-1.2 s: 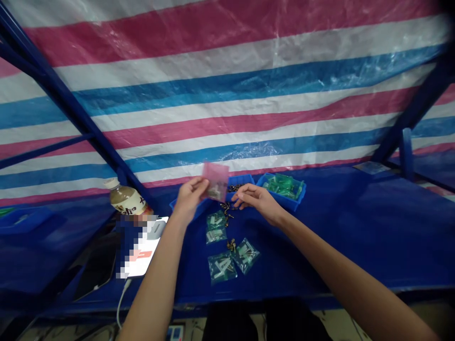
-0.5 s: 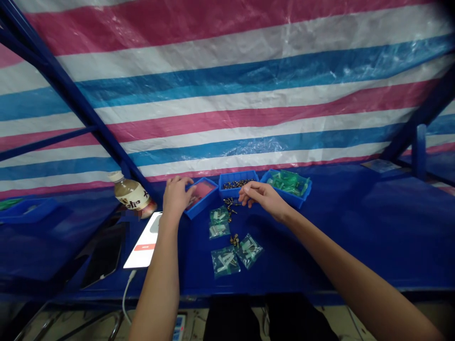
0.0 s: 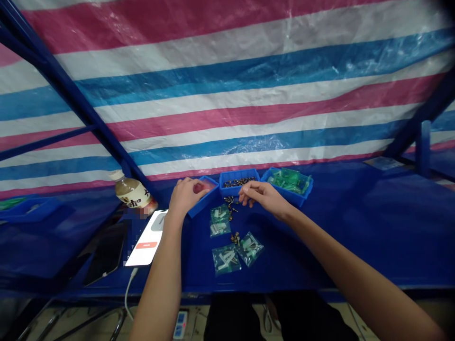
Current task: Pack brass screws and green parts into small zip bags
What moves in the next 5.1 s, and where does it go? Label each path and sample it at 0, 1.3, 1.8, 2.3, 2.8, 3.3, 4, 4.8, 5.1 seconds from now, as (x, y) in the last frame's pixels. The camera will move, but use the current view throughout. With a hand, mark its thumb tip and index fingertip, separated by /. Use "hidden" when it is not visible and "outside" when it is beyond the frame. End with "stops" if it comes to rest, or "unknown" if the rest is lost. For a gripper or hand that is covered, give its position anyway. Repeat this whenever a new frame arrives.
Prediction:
pink zip bag: (202, 188) (192, 196) stops
left hand: (208, 190)/(203, 186) (227, 184)/(229, 183) (248, 197)/(245, 196) (242, 192)/(242, 189) (225, 183)/(225, 173) (233, 188)/(236, 181) (244, 196)/(245, 193) (220, 181)/(221, 174) (225, 184)/(226, 179)
right hand: (242, 188)/(242, 195) (237, 214)/(232, 214) (246, 190)/(244, 183) (246, 191)/(244, 180) (238, 211)/(235, 208) (243, 203)/(241, 202) (245, 192)/(244, 190) (230, 225)/(221, 218) (226, 229)/(225, 223)

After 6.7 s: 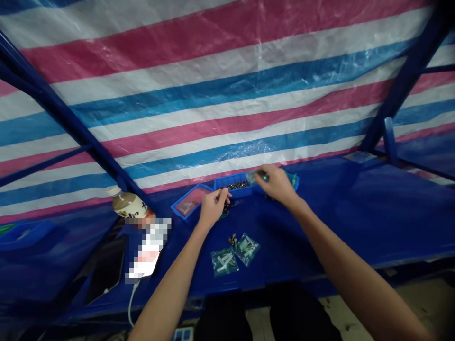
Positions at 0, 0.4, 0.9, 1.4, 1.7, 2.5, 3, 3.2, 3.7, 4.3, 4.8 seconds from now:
green zip bag of parts: (254, 177) (285, 176) (284, 178) hidden hidden hidden hidden hidden hidden hidden hidden
green zip bag of parts: (246, 249) (246, 249) (246, 249) (246, 249) (246, 245) (247, 190) (239, 195) (237, 196) (236, 194) (260, 177) (281, 178)
left hand: (228, 190)/(232, 199) (225, 188)/(228, 198) (227, 190)/(229, 200) (216, 187)/(220, 195) (217, 188)/(220, 197) (226, 192)/(226, 197) (238, 200)/(234, 198) (235, 197)/(233, 200) (238, 196)/(236, 193) (233, 197)/(237, 186) (235, 198)/(240, 189)
right hand: (258, 176)/(257, 176) (292, 170)/(291, 171) (290, 175)/(293, 176) (267, 179)/(269, 178) (251, 246)/(245, 232) (250, 192)/(255, 187) (244, 184)/(242, 192) (242, 190)/(237, 190) (241, 194)/(241, 193) (261, 174)/(261, 167) (289, 171)/(287, 167)

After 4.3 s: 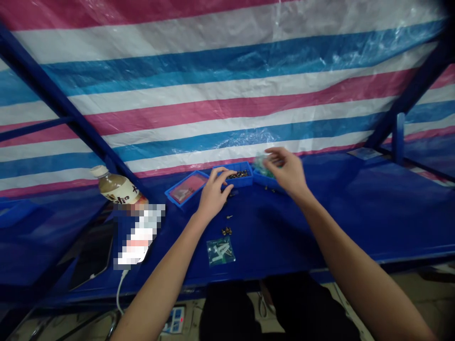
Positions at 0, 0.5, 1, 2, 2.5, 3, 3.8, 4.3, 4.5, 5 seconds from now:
green zip bag of parts: (264, 166) (284, 169) (285, 172) (284, 170) (284, 170) (285, 171) hidden hidden hidden hidden
left hand: (233, 185)/(237, 175) (235, 187)/(240, 178) (234, 188)/(239, 179) (236, 188)/(241, 180) (237, 190)/(241, 182) (235, 188)/(239, 181) (228, 184)/(230, 185) (238, 187)/(238, 186) stops
right hand: (265, 163)/(265, 155) (294, 162)/(291, 158) (292, 167)/(290, 165) (293, 167)/(289, 158) (295, 165)/(289, 155) (293, 161)/(290, 159) (234, 194)/(234, 194) (238, 190)/(239, 188) (240, 191)/(240, 189) (238, 189)/(237, 193)

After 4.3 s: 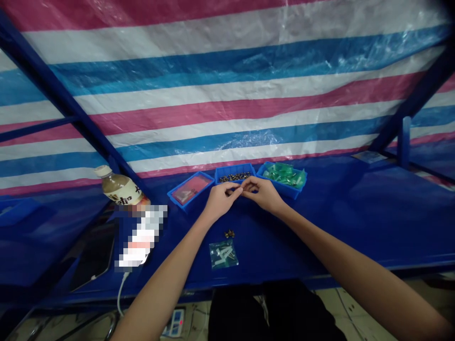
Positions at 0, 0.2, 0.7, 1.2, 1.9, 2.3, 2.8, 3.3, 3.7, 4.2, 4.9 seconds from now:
left hand: (242, 189)/(242, 188) (244, 191)/(242, 190) (239, 192)/(239, 190) (232, 187)/(233, 179) (231, 186)/(232, 187) (234, 186)/(234, 192) (240, 192)/(240, 190) (235, 188)/(233, 175) (214, 177)/(216, 167) (212, 195)/(217, 196) (225, 196)/(229, 196)
right hand: (241, 192)/(242, 190) (243, 193)/(244, 191) (242, 191)/(240, 195) (246, 179)/(245, 179) (239, 198)/(237, 197) (238, 195)/(240, 194) (240, 194)/(238, 189) (243, 185)/(242, 190) (238, 192)/(233, 188) (226, 209)/(220, 201) (239, 209)/(238, 208)

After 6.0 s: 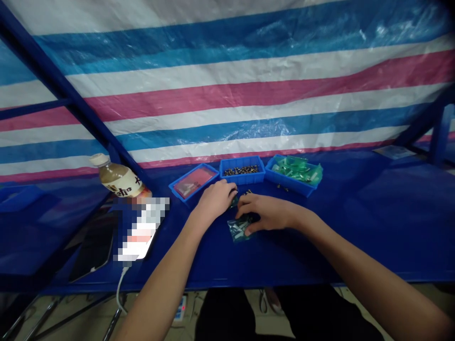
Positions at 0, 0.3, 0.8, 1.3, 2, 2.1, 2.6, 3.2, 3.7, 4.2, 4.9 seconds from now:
green zip bag of parts: (240, 228) (249, 216) (248, 211) (253, 201) (247, 179) (247, 184) (298, 162) hidden hidden hidden hidden
left hand: (236, 192)/(237, 191) (236, 195)/(237, 193) (236, 186)/(235, 188) (245, 178)/(236, 191) (248, 187)/(244, 188) (248, 188)/(245, 188) (239, 178)/(241, 169) (238, 180)/(238, 181) (238, 181)/(239, 185) (248, 188)/(248, 184) (244, 191)/(244, 189)
right hand: (246, 235)/(236, 222) (255, 218)/(242, 210) (252, 220)/(244, 204) (248, 216)/(254, 203) (252, 183)/(250, 176) (253, 185)/(250, 179) (309, 152)/(298, 148) (282, 161)/(276, 160) (258, 195)/(257, 196) (249, 185)/(247, 189) (247, 188)/(247, 193)

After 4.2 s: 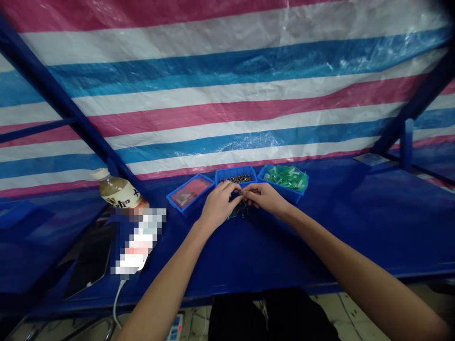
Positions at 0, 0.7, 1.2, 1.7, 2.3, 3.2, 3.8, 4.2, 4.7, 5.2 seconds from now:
left hand: (242, 196)/(242, 192) (239, 199)/(239, 197) (239, 199)/(238, 197) (241, 197)/(241, 195) (232, 188)/(231, 181) (243, 196)/(241, 190) (241, 193)/(245, 188) (242, 194)/(244, 190) (242, 194)/(243, 190) (237, 191)/(237, 183)
right hand: (243, 193)/(241, 197) (241, 196)/(242, 201) (243, 197)/(242, 199) (245, 195)/(243, 195) (249, 179)/(246, 172) (241, 191)/(241, 193) (245, 188)/(246, 196) (245, 193)/(243, 195) (245, 190)/(244, 196) (248, 181)/(246, 181)

